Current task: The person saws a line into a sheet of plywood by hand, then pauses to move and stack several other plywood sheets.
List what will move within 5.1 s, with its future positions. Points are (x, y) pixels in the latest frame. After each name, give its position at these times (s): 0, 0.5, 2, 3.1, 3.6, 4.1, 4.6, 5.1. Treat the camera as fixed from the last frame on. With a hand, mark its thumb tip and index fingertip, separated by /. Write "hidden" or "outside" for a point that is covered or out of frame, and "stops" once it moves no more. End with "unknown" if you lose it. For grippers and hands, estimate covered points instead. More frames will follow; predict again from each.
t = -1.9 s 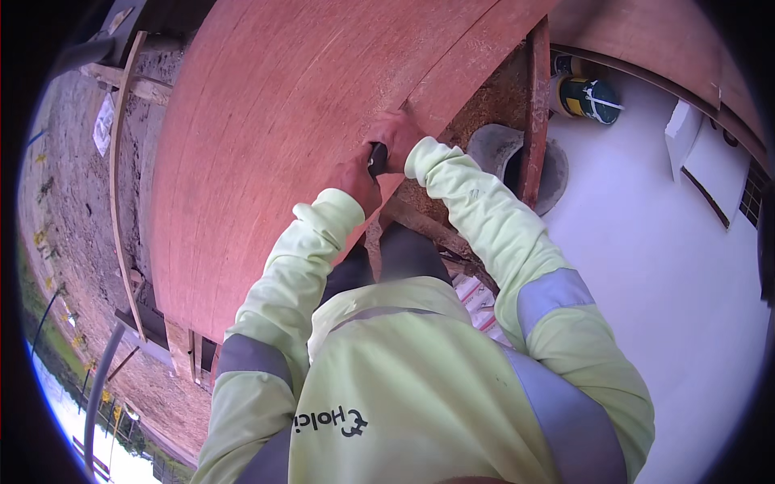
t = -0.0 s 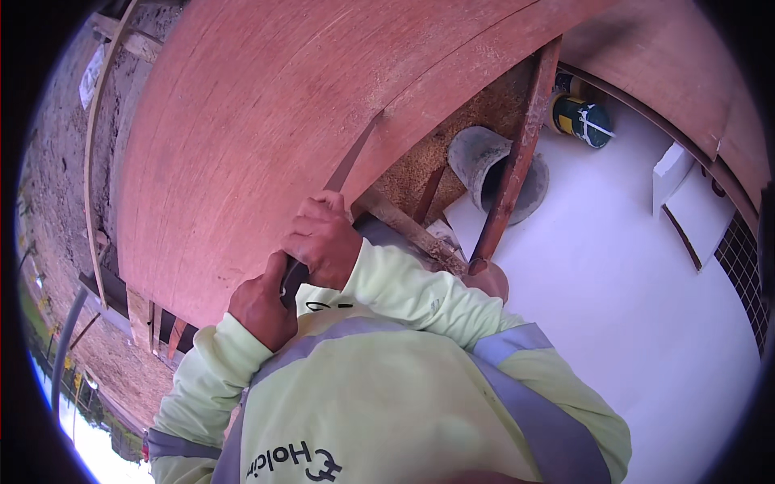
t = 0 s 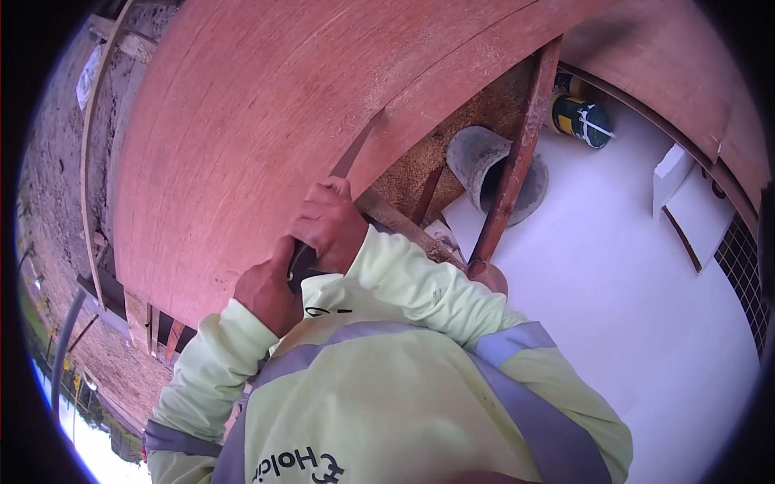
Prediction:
hand saw with black handle: (339, 174) (327, 192) (336, 182) (318, 208) (328, 188) (319, 224) (320, 212) (330, 193)
left hand: (303, 253)/(304, 225) (290, 282)/(288, 249) (297, 278)/(297, 243) (280, 302)/(276, 270) (292, 280)/(286, 242) (309, 266)/(306, 221) (306, 241)/(307, 208) (318, 214)/(322, 186)
right hand: (308, 234)/(307, 216) (298, 254)/(297, 243) (307, 249)/(298, 227) (288, 272)/(288, 262) (292, 256)/(287, 236) (312, 233)/(313, 213) (314, 221)/(314, 200) (323, 194)/(319, 178)

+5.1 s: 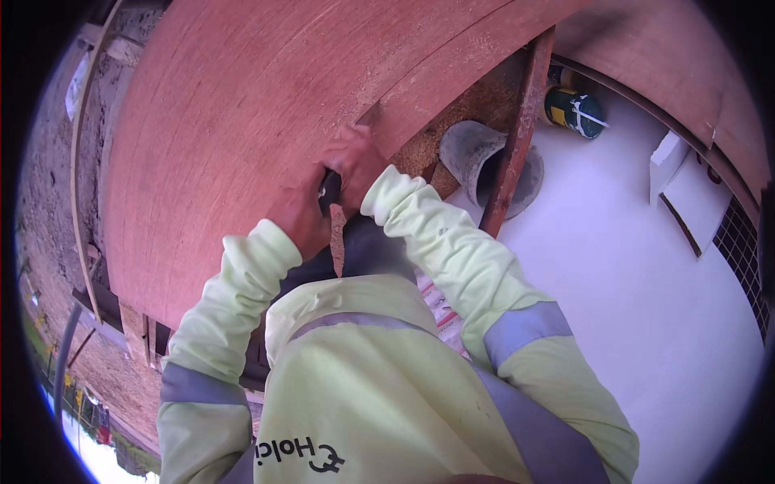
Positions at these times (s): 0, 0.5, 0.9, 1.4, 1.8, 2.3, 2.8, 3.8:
hand saw with black handle: (331, 185) (341, 167) (359, 144) (350, 153) (318, 190) (313, 197) (312, 202) (311, 203)
left hand: (319, 207)/(322, 179) (326, 194)/(326, 167) (340, 174)/(340, 148) (332, 187)/(332, 159) (294, 276)/(286, 240) (289, 278)/(284, 244) (281, 290)/(277, 253) (283, 295)/(274, 262)
right hand: (323, 187)/(319, 171) (329, 174)/(329, 162) (337, 157)/(337, 142) (331, 169)/(332, 153) (288, 252)/(287, 236) (285, 260)/(283, 245) (286, 265)/(282, 249) (285, 269)/(280, 259)

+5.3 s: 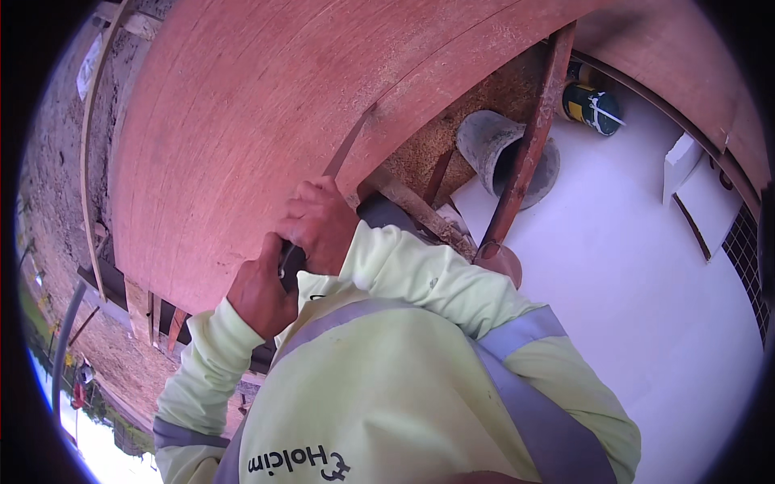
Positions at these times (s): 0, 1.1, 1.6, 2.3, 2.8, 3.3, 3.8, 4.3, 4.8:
hand saw with black handle: (329, 174) (329, 176) (327, 179) (310, 206) (318, 221) (333, 167) (318, 188) (316, 182) (341, 152)
left hand: (289, 266)/(286, 239) (289, 267)/(288, 241) (288, 269)/(283, 245) (305, 221)/(303, 201) (315, 244)/(310, 191) (295, 266)/(292, 230) (285, 287)/(279, 260) (282, 274)/(277, 251) (342, 188)/(320, 166)
right hand: (298, 241)/(299, 225) (298, 239)/(295, 224) (295, 246)/(296, 230) (303, 205)/(306, 195) (308, 219)/(312, 204) (301, 236)/(304, 221) (292, 262)/(291, 249) (284, 256)/(283, 241) (377, 118)/(369, 107)

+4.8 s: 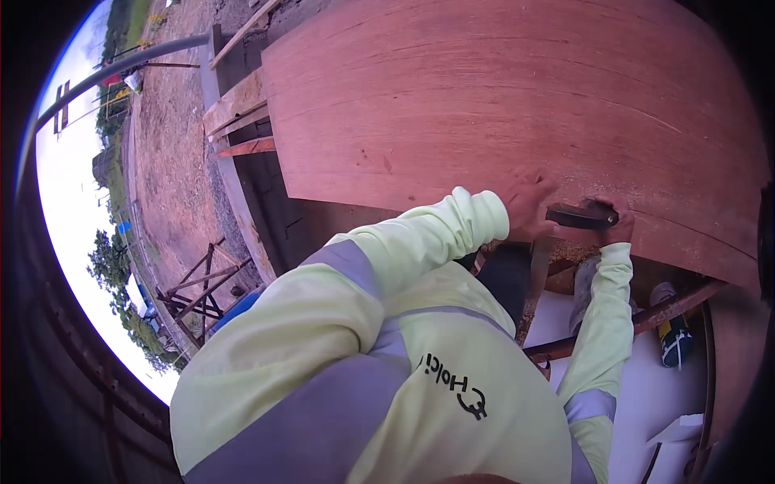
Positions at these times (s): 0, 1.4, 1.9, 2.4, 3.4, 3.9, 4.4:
hand saw with black handle: (582, 217) (598, 212) stops
left hand: (542, 228)/(540, 195) (471, 183)/(461, 166) (396, 182)/(389, 179) (405, 185)/(399, 183) (418, 203)/(410, 204) (226, 399)/(253, 356) (182, 480)/outside
right hand: (595, 208)/(599, 197) (600, 262)/(618, 247) (554, 237)/(569, 222) (559, 228)/(573, 210) (587, 227)/(600, 212) (590, 232)/(604, 219) (593, 229)/(608, 215)

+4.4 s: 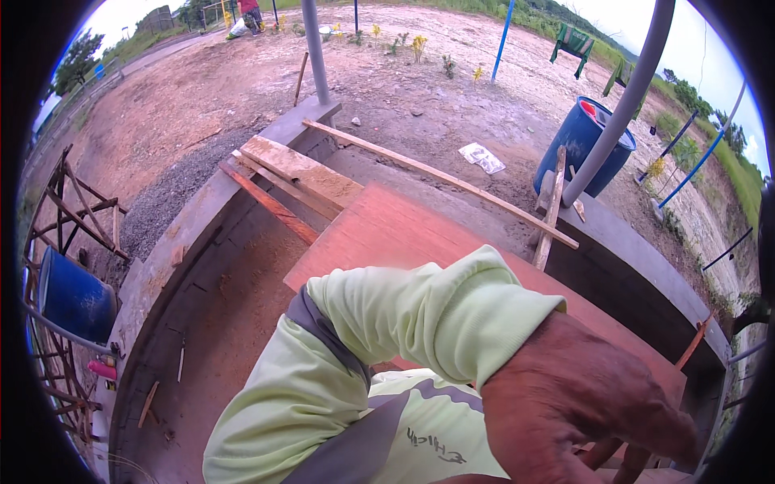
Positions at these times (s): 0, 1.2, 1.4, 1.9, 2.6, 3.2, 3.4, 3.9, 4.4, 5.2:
left hand: outside (391, 353)/(382, 351) (374, 364)/(365, 360) (386, 362)/(377, 358) (373, 371)/(366, 367) (367, 362)/(362, 355) (358, 357)/(358, 354) (366, 346)/(367, 344) (374, 350)/(372, 343) (431, 357)/(431, 347)
right hand: (499, 422)/(507, 418) (499, 401)/(508, 395) (486, 415)/(493, 410) (478, 431)/(485, 428) (478, 420)/(478, 416) (470, 431)/(465, 429) (462, 428)/(466, 429) (460, 428)/(461, 433) (434, 448)/(434, 449) (462, 436)/(457, 441)

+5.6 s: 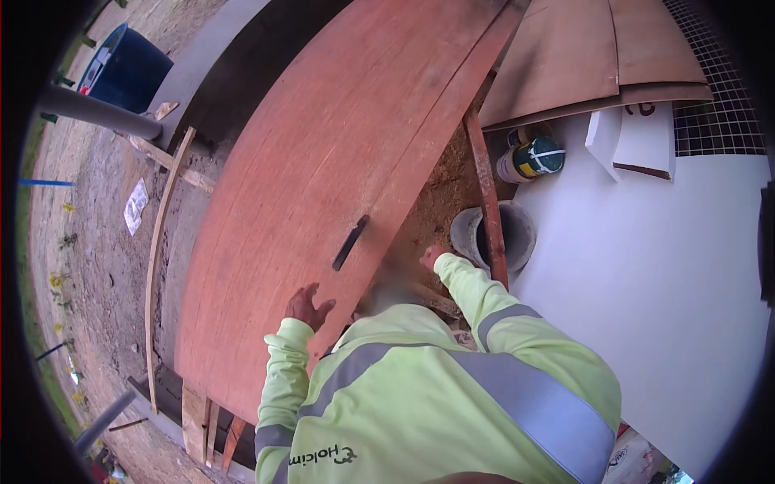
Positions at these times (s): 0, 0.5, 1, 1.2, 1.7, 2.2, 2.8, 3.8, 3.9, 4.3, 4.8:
hand saw with black handle: (351, 241) (360, 230) (359, 234) (354, 239) (353, 238) (342, 259) (356, 242) (356, 246) (360, 242) (326, 309) (338, 279)
left hand: (332, 303)/(315, 286) (368, 250)/(354, 233) (365, 252)/(354, 237) (355, 259)/(344, 248) (350, 265)/(342, 258) (339, 290)/(331, 280) (355, 267)/(344, 250) (356, 266)/(353, 248) (360, 264)/(355, 248) (330, 332)/(324, 314) (342, 296)/(337, 280)
right hand: (420, 262)/(426, 261) (407, 270)/(411, 259) (388, 218)/(393, 190) (381, 193)/(393, 165) unknown

